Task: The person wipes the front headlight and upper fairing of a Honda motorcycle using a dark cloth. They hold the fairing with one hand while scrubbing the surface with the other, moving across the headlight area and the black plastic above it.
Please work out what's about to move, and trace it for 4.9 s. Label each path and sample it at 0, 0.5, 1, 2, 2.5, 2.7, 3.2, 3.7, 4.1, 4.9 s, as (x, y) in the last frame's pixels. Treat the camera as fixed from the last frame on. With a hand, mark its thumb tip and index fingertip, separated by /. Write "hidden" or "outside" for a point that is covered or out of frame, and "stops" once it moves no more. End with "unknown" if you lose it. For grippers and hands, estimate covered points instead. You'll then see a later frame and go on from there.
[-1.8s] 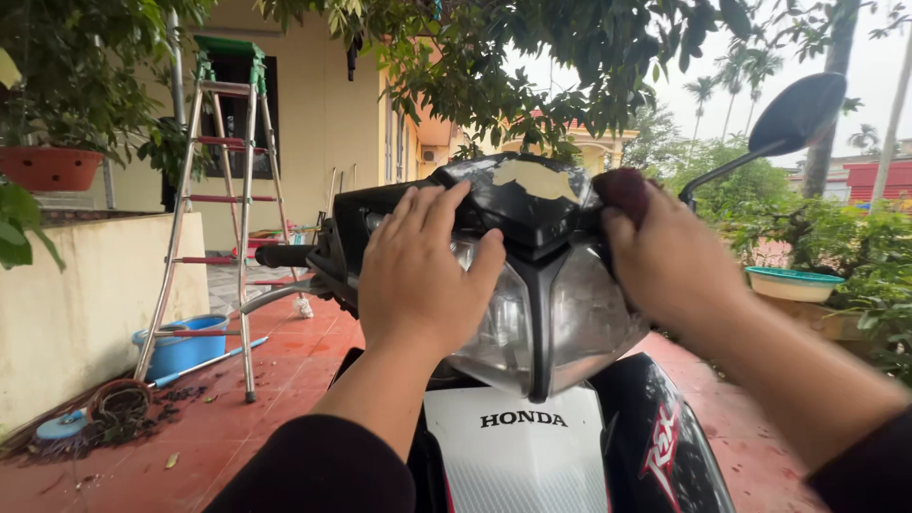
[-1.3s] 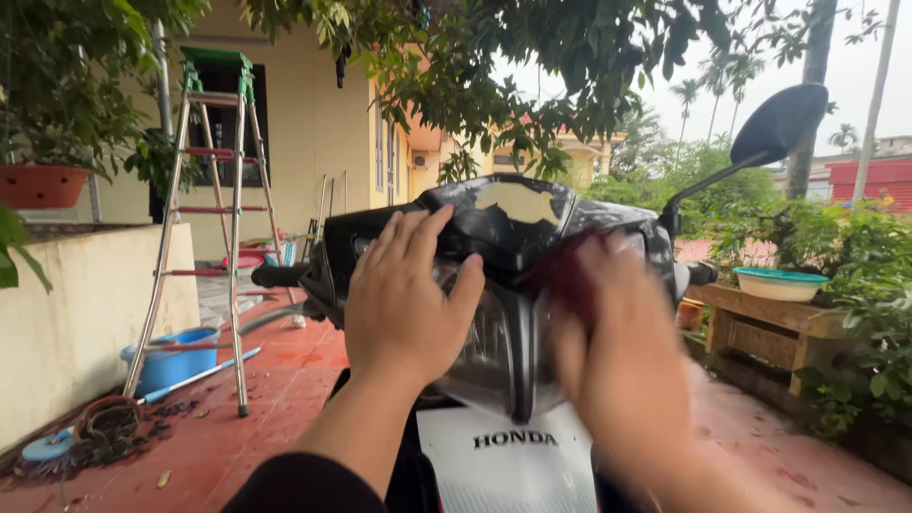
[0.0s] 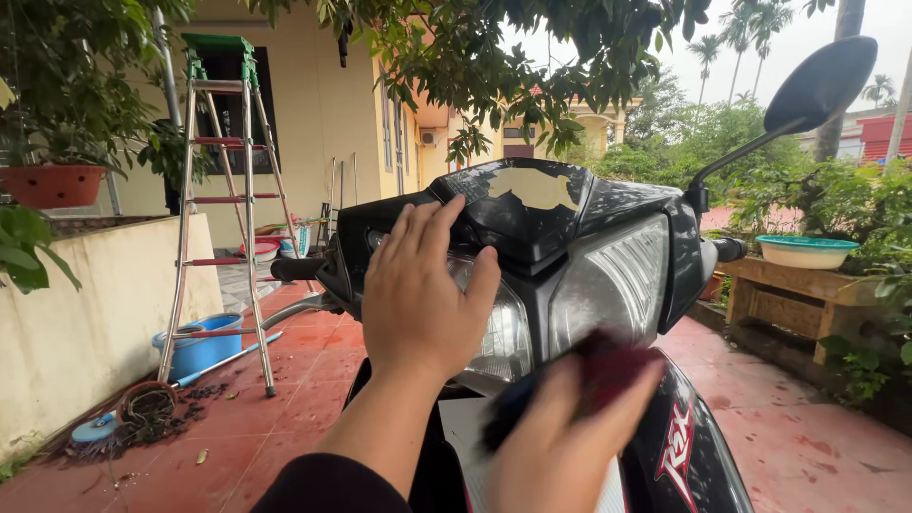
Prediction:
dark navy and maroon cloth: (587, 373) (577, 245) (506, 317) (531, 286) (559, 259) (598, 207) (644, 246) (657, 218) (658, 225) (630, 247)
motorcycle handlebar with headlight and black fairing: (530, 278) (524, 274) (529, 267) (519, 262) (522, 267) (530, 264) (541, 268) stops
right hand: (571, 373)/(660, 375) (533, 276)/(610, 230) (513, 362)/(537, 270) (532, 321)/(563, 232) (554, 299)/(572, 217) (595, 235)/(582, 197) (644, 281)/(642, 211) (657, 219)/(672, 203) (656, 221)/(673, 257) (639, 236)/(640, 231)

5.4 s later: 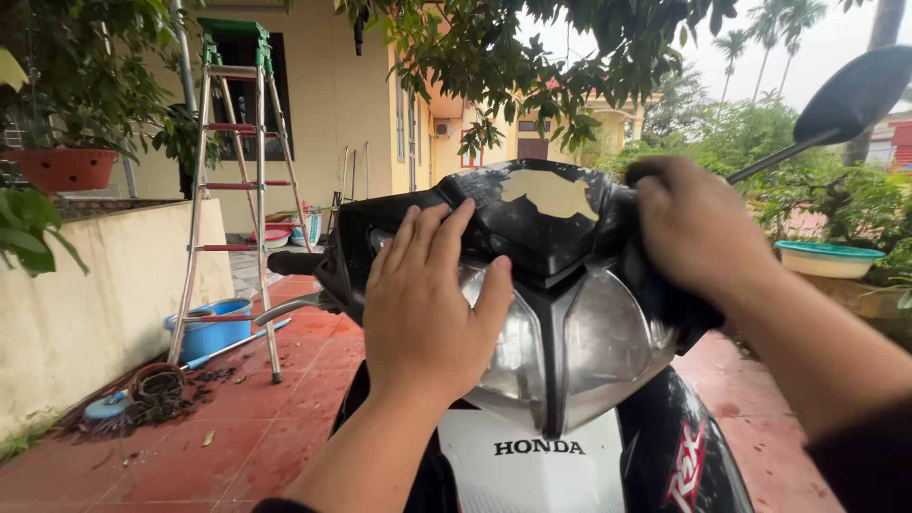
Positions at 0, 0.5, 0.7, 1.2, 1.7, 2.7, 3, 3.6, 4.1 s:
dark navy and maroon cloth: (658, 271) (648, 269) (588, 269) (577, 318) (615, 278) (623, 228) (518, 245) (658, 280) (632, 285)
right hand: (651, 188)/(644, 177) (638, 167)/(647, 170) (559, 243)/(577, 187) (561, 225)/(558, 183) (594, 190)/(578, 171) (610, 158)/(619, 160) (508, 262)/(515, 229) (662, 201)/(658, 187) (627, 189)/(659, 189)

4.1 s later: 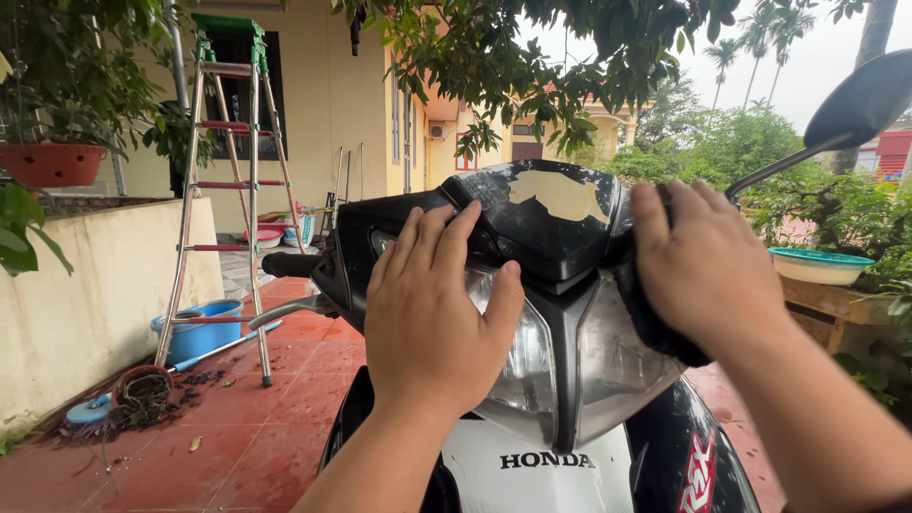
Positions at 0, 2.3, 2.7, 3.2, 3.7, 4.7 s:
dark navy and maroon cloth: (641, 292) (713, 272) (734, 351) (707, 340) (722, 287) (584, 301)
motorcycle handlebar with headlight and black fairing: (550, 285) (588, 287) (635, 310) (629, 299) (624, 297) (536, 285)
right hand: (639, 193)/(669, 193) (715, 291)/(726, 268) (685, 397)/(759, 314) (672, 336)/(726, 279) (697, 298)/(711, 272) (555, 365)/(596, 274)

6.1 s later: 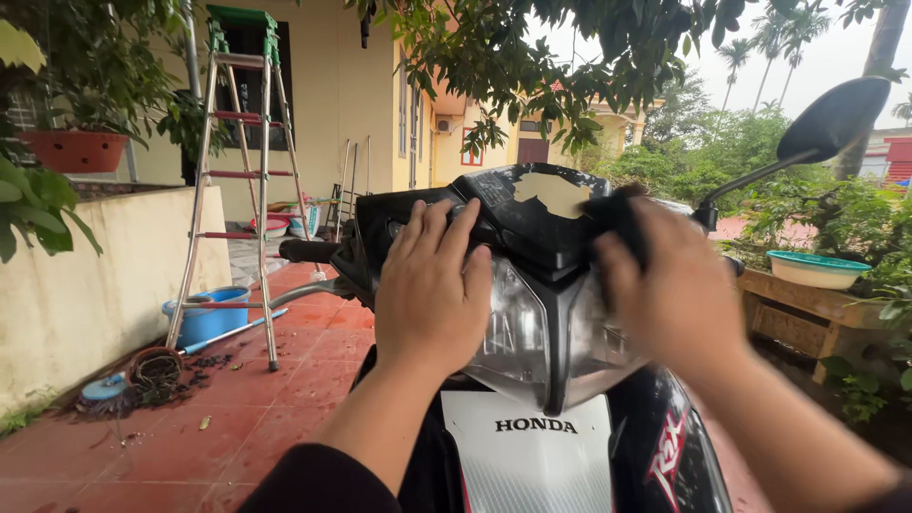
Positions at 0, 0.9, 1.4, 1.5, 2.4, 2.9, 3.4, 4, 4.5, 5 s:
dark navy and maroon cloth: (616, 228) (626, 261) (612, 275) (618, 277) (621, 291) (641, 283) (622, 301) (655, 211) (648, 199) (645, 198)
motorcycle handlebar with headlight and black fairing: (544, 278) (548, 273) (564, 270) (563, 269) (570, 267) (585, 257) (555, 257) (582, 264) (574, 266) (582, 267)
left hand: (481, 256)/(477, 212) (537, 262)/(505, 211) (530, 263)/(505, 210) (531, 262)/(505, 210) (533, 261)/(508, 211) (548, 261)/(516, 206) (539, 285)/(504, 216) (540, 286)/(515, 225) (532, 293)/(513, 233) (533, 293)/(516, 234)
right hand: (602, 261)/(624, 213) (608, 296)/(642, 252) (569, 309)/(622, 232) (581, 314)/(624, 233) (613, 346)/(612, 287) (626, 324)/(642, 266) (590, 334)/(633, 252) (645, 234)/(664, 196) (640, 215)/(655, 204) (634, 221)/(654, 205)

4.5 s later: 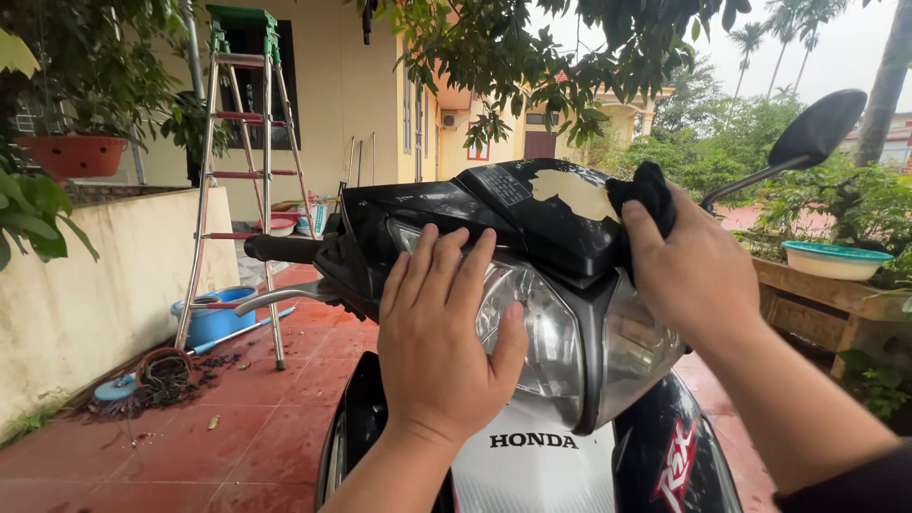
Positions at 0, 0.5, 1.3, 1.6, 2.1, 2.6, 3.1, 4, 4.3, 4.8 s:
dark navy and maroon cloth: (644, 200) (640, 198) (623, 270) (605, 328) (578, 344) (589, 299) (621, 274) (677, 400) (711, 352) (666, 212)
right hand: (635, 217)/(652, 203) (627, 224)/(651, 205) (581, 305)/(643, 231) (564, 347)/(649, 258) (537, 369)/(608, 267) (533, 328)/(611, 227) (607, 288)/(634, 240) (663, 371)/(698, 379) (687, 342)/(700, 342) (640, 225)/(685, 192)

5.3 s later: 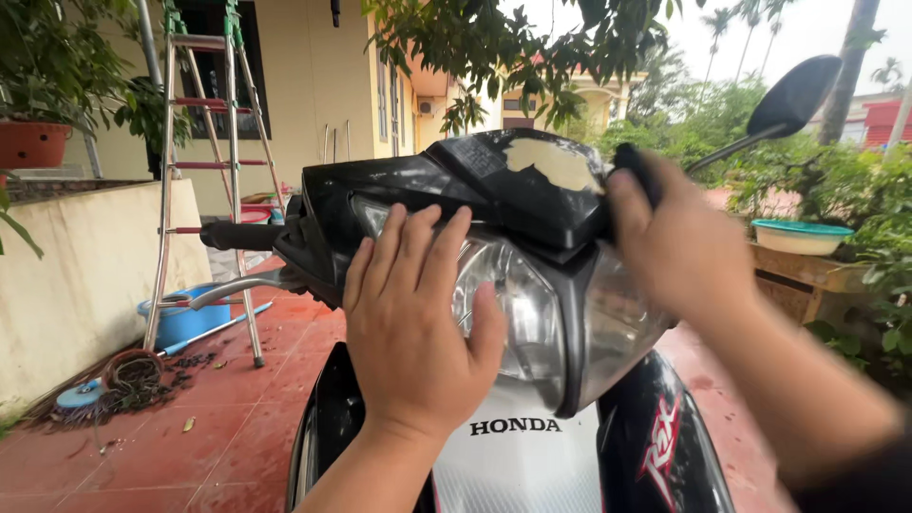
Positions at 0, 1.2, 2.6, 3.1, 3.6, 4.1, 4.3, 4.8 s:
dark navy and maroon cloth: (634, 174) (665, 215) (587, 293) (597, 290) (354, 193) (347, 230) (345, 200) (366, 170)
motorcycle handlebar with headlight and black fairing: (544, 254) (549, 245) (551, 250) (544, 245) (501, 232) (515, 241) stops
left hand: (487, 291)/(469, 218) (489, 290)/(470, 219) (487, 287)/(471, 216) (489, 286)/(471, 216) (410, 175)/(372, 192) (399, 242)/(359, 207) (366, 201)/(347, 194) (382, 161)/(367, 176)
right hand: (616, 189)/(634, 163) (660, 247)/(666, 213) (587, 320)/(588, 270) (588, 317)/(600, 277) (621, 11)/(380, 88) (541, 147)/(521, 144) (545, 153)/(522, 145) (540, 152)/(516, 155)

